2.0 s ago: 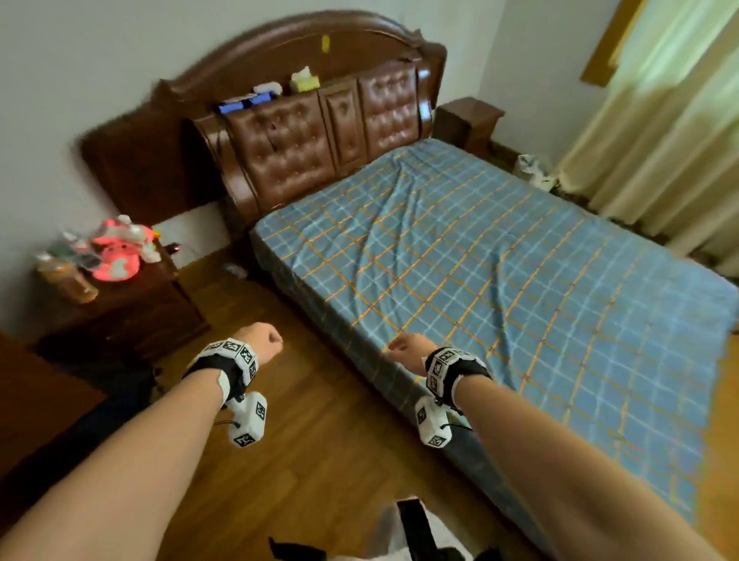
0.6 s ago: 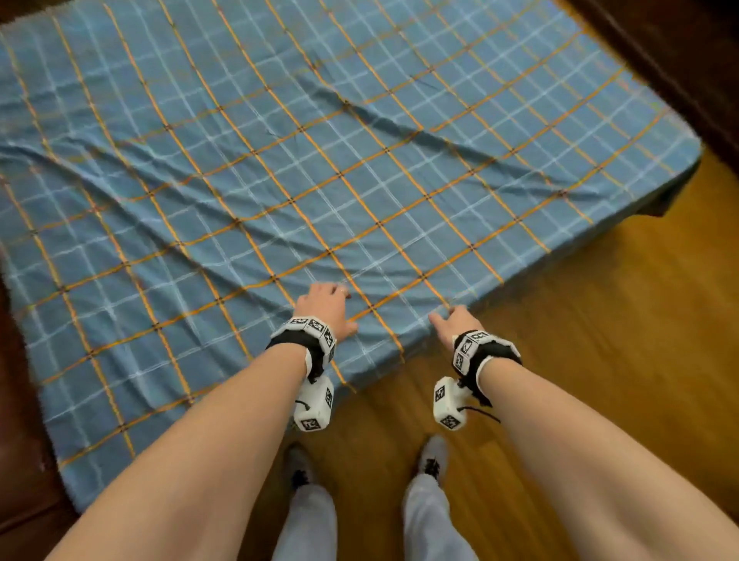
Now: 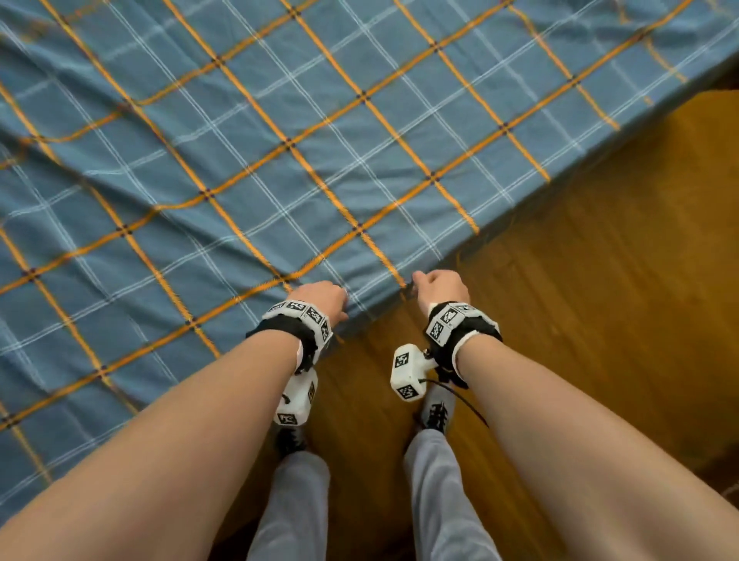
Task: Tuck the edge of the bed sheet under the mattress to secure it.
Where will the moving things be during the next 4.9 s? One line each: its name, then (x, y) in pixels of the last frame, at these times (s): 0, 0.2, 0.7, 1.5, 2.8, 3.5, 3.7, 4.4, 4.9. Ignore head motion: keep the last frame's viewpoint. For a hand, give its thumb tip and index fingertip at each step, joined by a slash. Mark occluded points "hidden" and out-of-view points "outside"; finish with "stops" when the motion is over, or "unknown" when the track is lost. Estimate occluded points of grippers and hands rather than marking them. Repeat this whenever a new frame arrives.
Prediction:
blue plaid bed sheet: (289, 139) (266, 133) (247, 162) (186, 191) (37, 272) outside outside outside outside
left hand: (344, 315)/(334, 315) (339, 339)/(328, 337) (284, 308)/(242, 308) (198, 339)/(200, 368) (52, 479)/(41, 519) outside outside (8, 555)/(18, 536) (30, 541)/(37, 529)
right hand: (420, 274)/(419, 296) (417, 303)/(411, 323) (393, 310)/(399, 328) (312, 311)/(319, 332) (52, 451)/(72, 440) outside outside outside outside

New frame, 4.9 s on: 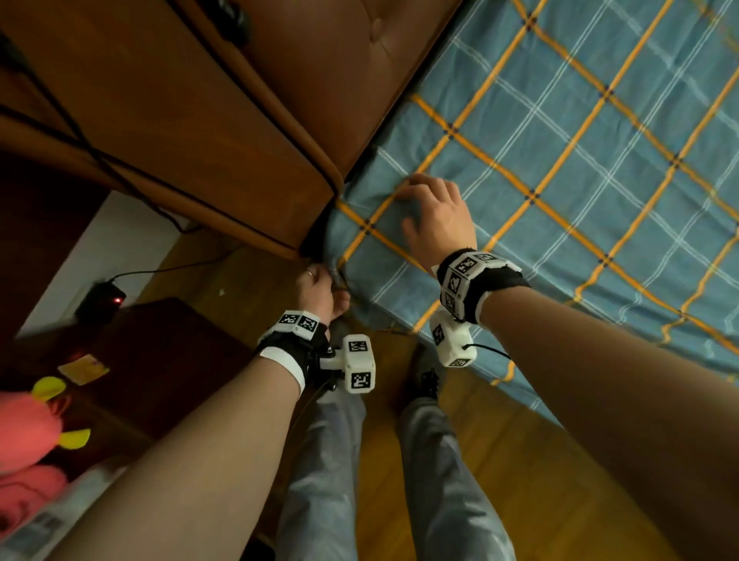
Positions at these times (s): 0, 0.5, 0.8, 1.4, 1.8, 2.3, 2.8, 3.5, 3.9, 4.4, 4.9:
blue plaid bed sheet: (572, 174) (587, 168) (723, 142) (723, 142) (723, 142) (723, 142) (723, 142) (723, 142) (723, 142) (723, 142) outside
left hand: (326, 268)/(338, 269) (303, 270)/(287, 268) (341, 292)/(340, 289) unknown
right hand: (410, 223)/(402, 198) (395, 264)/(392, 225) (440, 283)/(448, 239) unknown

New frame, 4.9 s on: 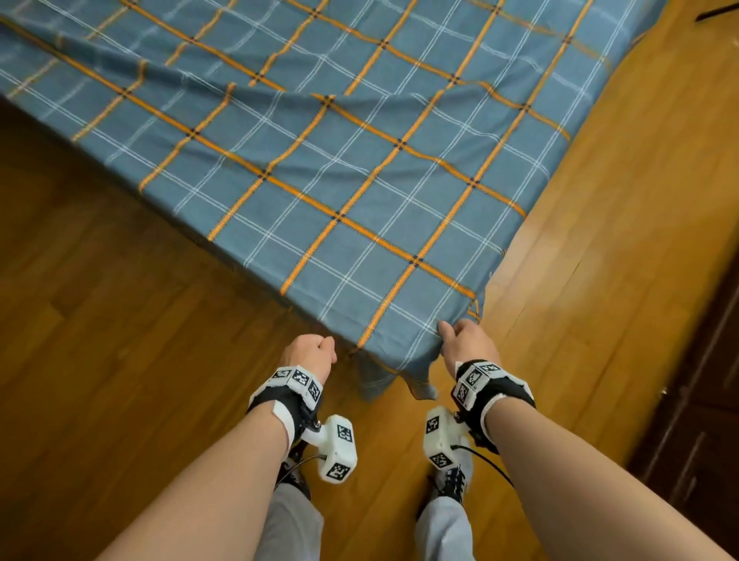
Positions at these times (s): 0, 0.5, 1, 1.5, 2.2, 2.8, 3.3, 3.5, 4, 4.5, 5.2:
blue plaid bed sheet: (352, 127) (349, 147) (340, 155) (339, 142) outside outside outside outside outside outside outside
left hand: (325, 342)/(332, 364) (352, 337)/(354, 358) (355, 388)/(356, 399) (320, 310)/(323, 328) outside unknown
right hand: (443, 320)/(448, 339) (451, 355)/(450, 374) (447, 386)/(444, 403) (396, 353)/(410, 391) (133, 128)/(185, 161) outside outside outside outside outside outside

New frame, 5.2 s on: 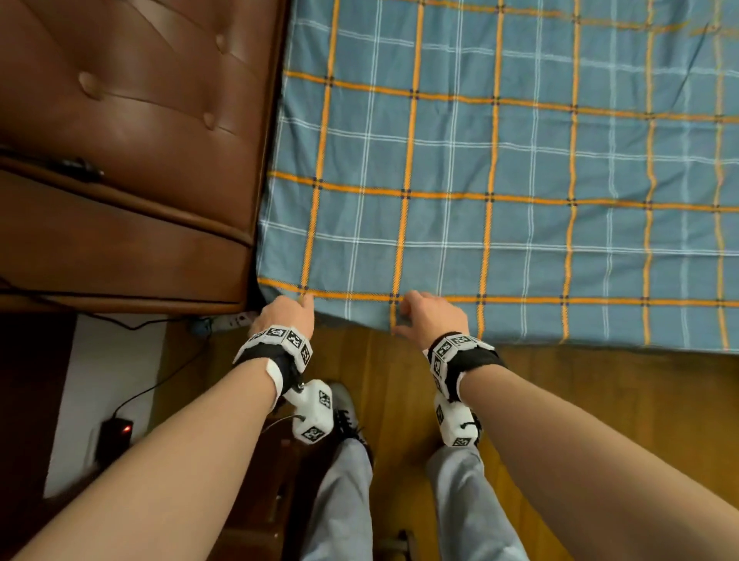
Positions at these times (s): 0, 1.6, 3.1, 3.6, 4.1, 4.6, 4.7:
blue plaid bed sheet: (502, 168) (380, 265) (388, 262) (552, 46) stops
left hand: (306, 292)/(293, 319) (269, 308)/(303, 302) (287, 318)/(308, 312) (372, 345)/(368, 360) outside outside outside
right hand: (394, 323)/(405, 309) (390, 335)/(390, 320) (409, 323)/(395, 321) (499, 333)/(478, 331) outside outside outside

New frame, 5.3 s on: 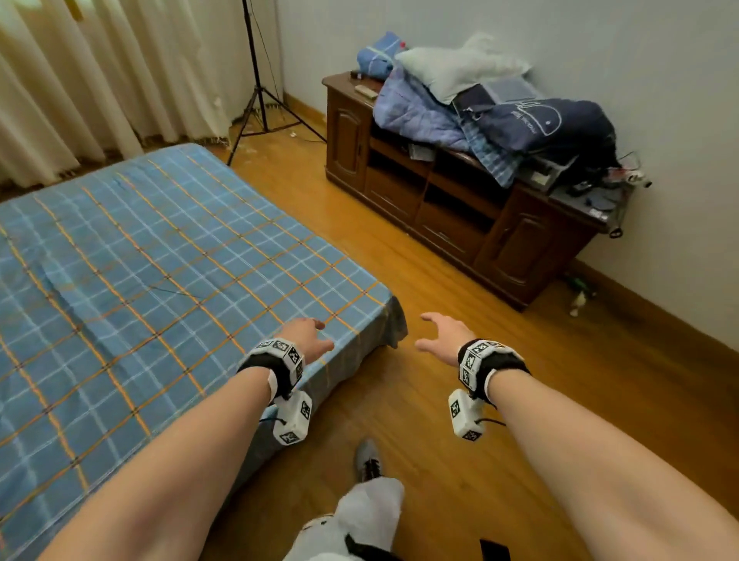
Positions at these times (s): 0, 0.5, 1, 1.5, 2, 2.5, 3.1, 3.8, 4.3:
blue plaid bed sheet: (144, 307) (144, 307) (144, 307) (144, 307) (144, 307) (324, 279) (326, 288) (355, 301) (364, 298)
left hand: (332, 342)/(322, 325) (440, 194)/(427, 192) (410, 207)/(393, 214) (390, 230)/(376, 238) (369, 279)/(368, 295) (381, 304)/(389, 301) (391, 308)/(393, 311) (382, 323)/(381, 319) (380, 319)/(377, 313)
right hand: (413, 344)/(421, 315) (481, 211)/(481, 201) (423, 189)/(405, 184) (399, 194)/(381, 193) (367, 248)/(369, 248) (371, 274)/(380, 270) (380, 279)/(382, 283) (373, 287)/(376, 301) (388, 294)/(398, 304)

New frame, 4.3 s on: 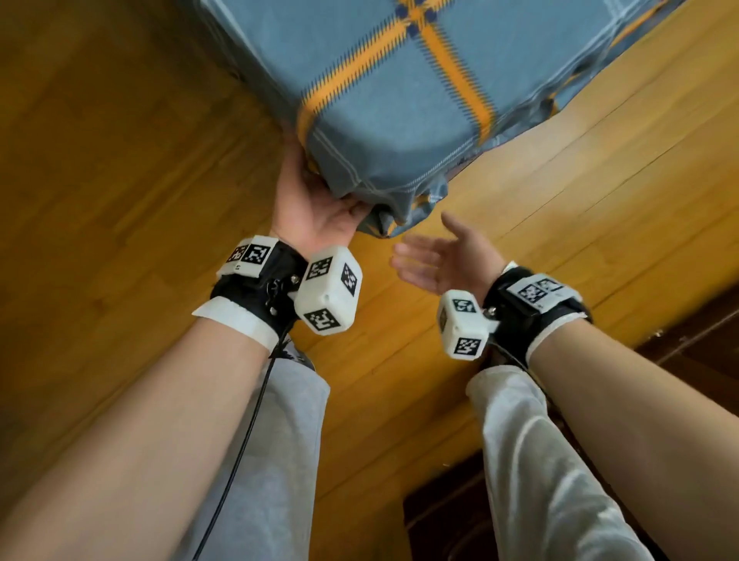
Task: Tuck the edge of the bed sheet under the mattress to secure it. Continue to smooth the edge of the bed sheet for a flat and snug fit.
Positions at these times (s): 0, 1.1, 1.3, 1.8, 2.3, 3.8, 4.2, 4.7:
blue plaid bed sheet: (410, 81) (419, 82) outside stops
left hand: (305, 134)/(351, 140) (284, 192)/(334, 209) (307, 203)/(331, 226) unknown
right hand: (439, 208)/(404, 239) (436, 208)/(418, 202) (470, 237)/(455, 235) unknown

